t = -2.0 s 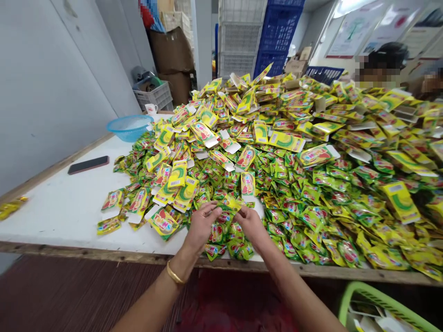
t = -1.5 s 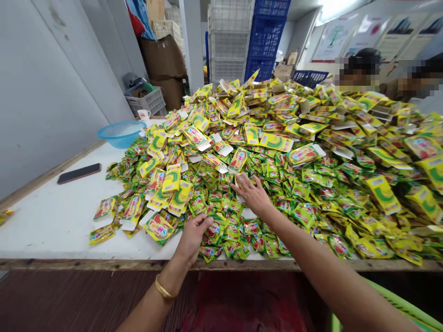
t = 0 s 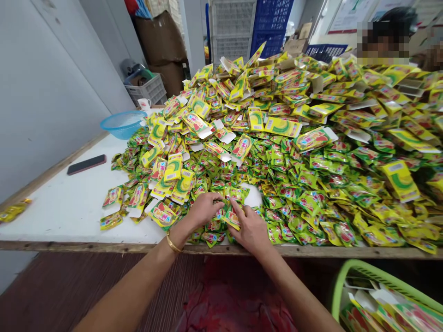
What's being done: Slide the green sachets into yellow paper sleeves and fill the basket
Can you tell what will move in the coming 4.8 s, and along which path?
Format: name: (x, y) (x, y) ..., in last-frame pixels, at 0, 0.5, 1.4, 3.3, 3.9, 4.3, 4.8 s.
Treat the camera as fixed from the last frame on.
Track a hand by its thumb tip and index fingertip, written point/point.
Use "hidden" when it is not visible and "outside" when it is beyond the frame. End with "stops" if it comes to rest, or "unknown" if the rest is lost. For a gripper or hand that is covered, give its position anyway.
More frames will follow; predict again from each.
yellow paper sleeve: (232, 219) (232, 217) (234, 219) (237, 215) (249, 226) (264, 244) (359, 292)
left hand: (224, 203)/(227, 205) (225, 207)/(228, 213) (227, 205)/(230, 207) (234, 208)/(232, 208) unknown
right hand: (232, 222)/(231, 199) (230, 224)/(231, 200) (231, 223)/(232, 203) (228, 223)/(235, 198) (235, 226)/(245, 204) (252, 246)/(260, 219) (343, 299)/(367, 278)

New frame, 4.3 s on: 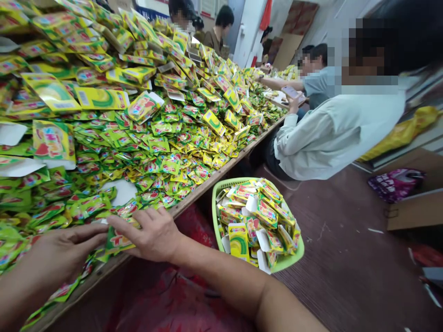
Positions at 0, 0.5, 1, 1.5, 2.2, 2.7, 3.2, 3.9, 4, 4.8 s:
yellow paper sleeve: (119, 238) (206, 206) (219, 199) stops
yellow paper sleeve: (54, 143) (54, 143) (54, 143) (54, 143) (54, 143) (54, 143) (54, 143) (48, 151) (54, 153) (84, 233)
bunch of green and yellow sachets: hidden hidden hidden hidden (87, 235) (71, 216) (71, 214) (45, 269) (45, 270) (22, 230)
left hand: (108, 226)/(108, 228) (117, 235)/(131, 227) (93, 239)/(114, 229) (103, 211)/(106, 199) (81, 235)/(85, 240) (55, 223)/(65, 223) (62, 222)/(55, 221) (35, 274)/(46, 269) (39, 275)/(45, 268) (29, 225)/(39, 230)
right hand: (111, 251)/(108, 217) (206, 216)/(209, 193) (217, 199)/(220, 187) (141, 230)/(135, 217) (130, 172)/(130, 178) (75, 202)/(97, 206) (62, 218)/(83, 209) (61, 153)/(23, 148) (53, 150)/(28, 149) (80, 241)/(70, 217)

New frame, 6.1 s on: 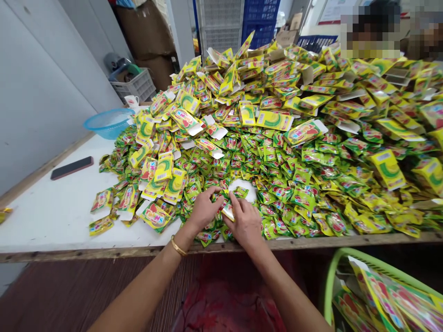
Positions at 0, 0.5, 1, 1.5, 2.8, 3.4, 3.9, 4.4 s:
yellow paper sleeve: (228, 210) (227, 211) (227, 213) (227, 212) (338, 242) outside outside hidden
bunch of green and yellow sachets: hidden hidden hidden hidden hidden hidden (229, 196) (248, 223)
left hand: (222, 197)/(225, 192) (223, 199)/(222, 198) (222, 202)/(222, 208) (224, 201)/(224, 205) (216, 197)/(216, 193) unknown
right hand: (224, 212)/(230, 193) (224, 212)/(230, 193) (223, 215)/(226, 195) (223, 214)/(229, 193) (317, 241)/(347, 220) outside outside (254, 220)/(247, 225)

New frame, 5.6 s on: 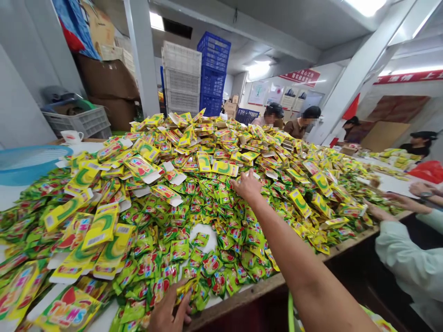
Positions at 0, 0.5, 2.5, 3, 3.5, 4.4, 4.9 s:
yellow paper sleeve: (248, 178) (214, 230) (188, 269) (189, 282) (321, 323) (330, 319) (325, 319)
bunch of green and yellow sachets: (183, 290) (176, 273) hidden hidden hidden hidden hidden
left hand: (190, 289)/(187, 282) (180, 272)/(179, 279) unknown
right hand: (231, 179)/(240, 174) (219, 252)/(209, 223) (185, 282)/(191, 252) (188, 280)/(193, 249) (308, 327)/(325, 307) outside/(311, 328) outside/(323, 321)

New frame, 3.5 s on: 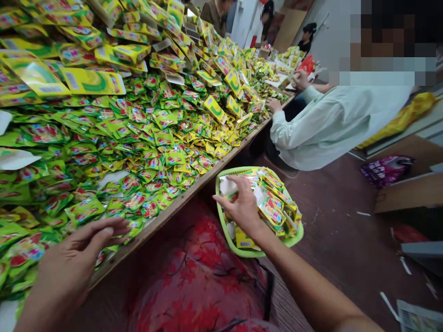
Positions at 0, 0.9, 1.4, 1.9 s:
yellow paper sleeve: (229, 188) (238, 183) (234, 185) (235, 187)
right hand: (215, 195)/(227, 178) (230, 198)/(224, 194) (229, 198)/(228, 186) (301, 215)/(297, 219)

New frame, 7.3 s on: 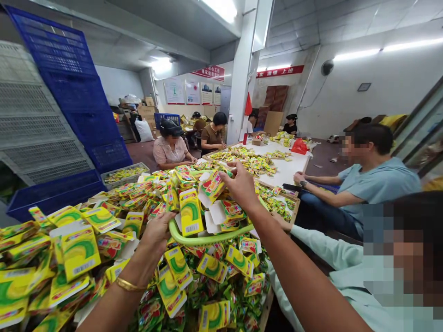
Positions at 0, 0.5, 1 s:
green plastic basket: (211, 210) (210, 206) (227, 176)
left hand: (177, 215)/(174, 213) (174, 210)/(172, 207) (204, 182)/(204, 181)
right hand: (221, 171)/(228, 166) (245, 218)/(245, 220) (244, 181)/(248, 183)

